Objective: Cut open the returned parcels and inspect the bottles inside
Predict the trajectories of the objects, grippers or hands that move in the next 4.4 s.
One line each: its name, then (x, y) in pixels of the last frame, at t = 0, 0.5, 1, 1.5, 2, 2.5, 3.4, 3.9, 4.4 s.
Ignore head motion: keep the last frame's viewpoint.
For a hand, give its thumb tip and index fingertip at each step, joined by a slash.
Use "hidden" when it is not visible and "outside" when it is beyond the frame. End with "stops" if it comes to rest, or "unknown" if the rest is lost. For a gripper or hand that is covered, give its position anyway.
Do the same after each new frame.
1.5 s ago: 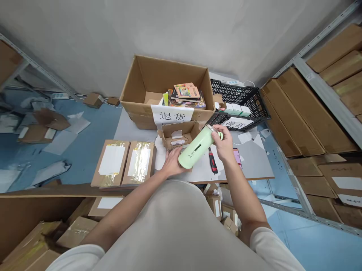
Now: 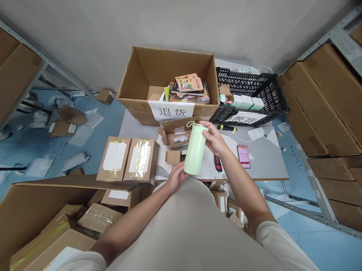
light green bottle: (195, 150) (194, 147) (191, 149) (192, 149) (192, 150) (203, 138) (185, 156) (185, 157) hidden
small white and green product box: (176, 157) (176, 157) (176, 157) (176, 157) (176, 157) (176, 157) (178, 159) (180, 159) (186, 155)
left hand: (186, 165)/(192, 163) (188, 168)/(184, 157) (180, 160)/(192, 160) (176, 161)/(183, 157) (175, 160)/(190, 159) (177, 174)/(178, 174) (185, 159)/(184, 152) (187, 164)/(185, 153) (188, 164)/(184, 150)
right hand: (204, 131)/(200, 124) (209, 130)/(202, 121) (204, 130)/(202, 125) (219, 130)/(205, 127) (208, 134)/(205, 128) (221, 133)/(226, 126) (185, 164)/(184, 156) (183, 164)/(186, 156) (191, 162)/(190, 156)

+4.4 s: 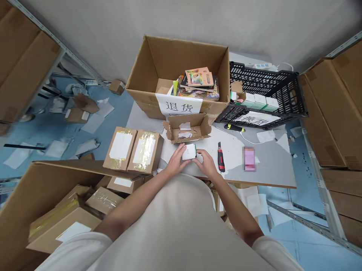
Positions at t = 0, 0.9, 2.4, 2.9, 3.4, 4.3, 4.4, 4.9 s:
small white and green product box: (189, 152) (191, 154) hidden (284, 107) stops
opened cardboard mailer box: (187, 128) (187, 128) (189, 128) (190, 128) (190, 129) (192, 145) (193, 146) (194, 149)
left hand: (191, 162)/(188, 147) (192, 162)/(189, 143) (190, 147)/(188, 139) (186, 149)/(184, 137) unknown

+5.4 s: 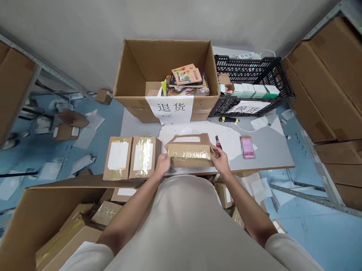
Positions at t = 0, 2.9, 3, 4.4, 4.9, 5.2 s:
taped cardboard parcel with white labels: (145, 157) (194, 150) (193, 148) (188, 152) stops
left hand: (175, 155)/(172, 163) (179, 153)/(176, 144) (180, 157)/(174, 145) (170, 162)/(169, 153) (173, 159)/(171, 161) (173, 152)/(169, 161)
right hand: (211, 154)/(211, 147) (208, 164)/(211, 157) (207, 163)/(211, 154) (208, 160)/(207, 152) (209, 156)/(206, 156) (207, 149)/(205, 155)

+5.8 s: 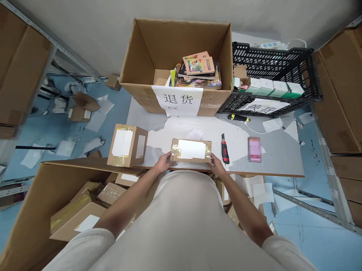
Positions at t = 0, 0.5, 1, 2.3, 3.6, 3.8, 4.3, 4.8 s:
taped cardboard parcel with white labels: (191, 151) (190, 145) (191, 144) (191, 142) (190, 141) (190, 141) (193, 143) (195, 143)
red and black utility knife: (225, 150) (225, 150) (225, 150) (206, 131) (187, 140) (187, 140) (222, 145) (222, 151)
left hand: (176, 163)/(177, 154) (175, 145)/(176, 145) (177, 157)/(176, 148) (181, 155)/(187, 149) (177, 154)/(185, 149) (177, 154)/(186, 149) (177, 154)/(186, 149) (190, 155)/(188, 132)
right hand: (207, 164)/(207, 152) (208, 146)/(205, 145) (206, 159)/(205, 148) (212, 144)/(207, 131) (195, 143)/(182, 139) (196, 144)/(183, 139) (238, 150)/(220, 144) (224, 156)/(225, 149)

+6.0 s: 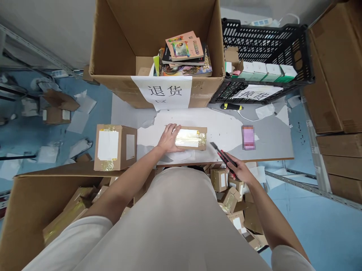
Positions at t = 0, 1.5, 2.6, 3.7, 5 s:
taped cardboard parcel with white labels: (188, 139) (181, 132) (176, 138) stops
red and black utility knife: (225, 159) (194, 137) (203, 130) (208, 143) (207, 144)
left hand: (184, 150)/(181, 126) (177, 142)/(168, 133) (163, 142)/(155, 140) (180, 149)/(177, 126) (181, 150)/(177, 126)
right hand: (226, 162)/(224, 151) (194, 140)/(193, 138) (202, 134)/(201, 132) (211, 150)/(208, 141) (209, 149)/(207, 141)

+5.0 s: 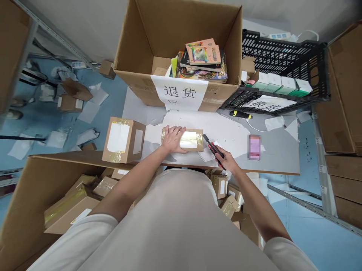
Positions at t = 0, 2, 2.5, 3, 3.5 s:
red and black utility knife: (213, 149) (211, 148) (215, 141) (192, 136) (184, 134)
right hand: (215, 154)/(213, 146) (211, 151)/(208, 149) (214, 145)/(212, 144) (197, 141)/(197, 137) (191, 137)/(191, 135)

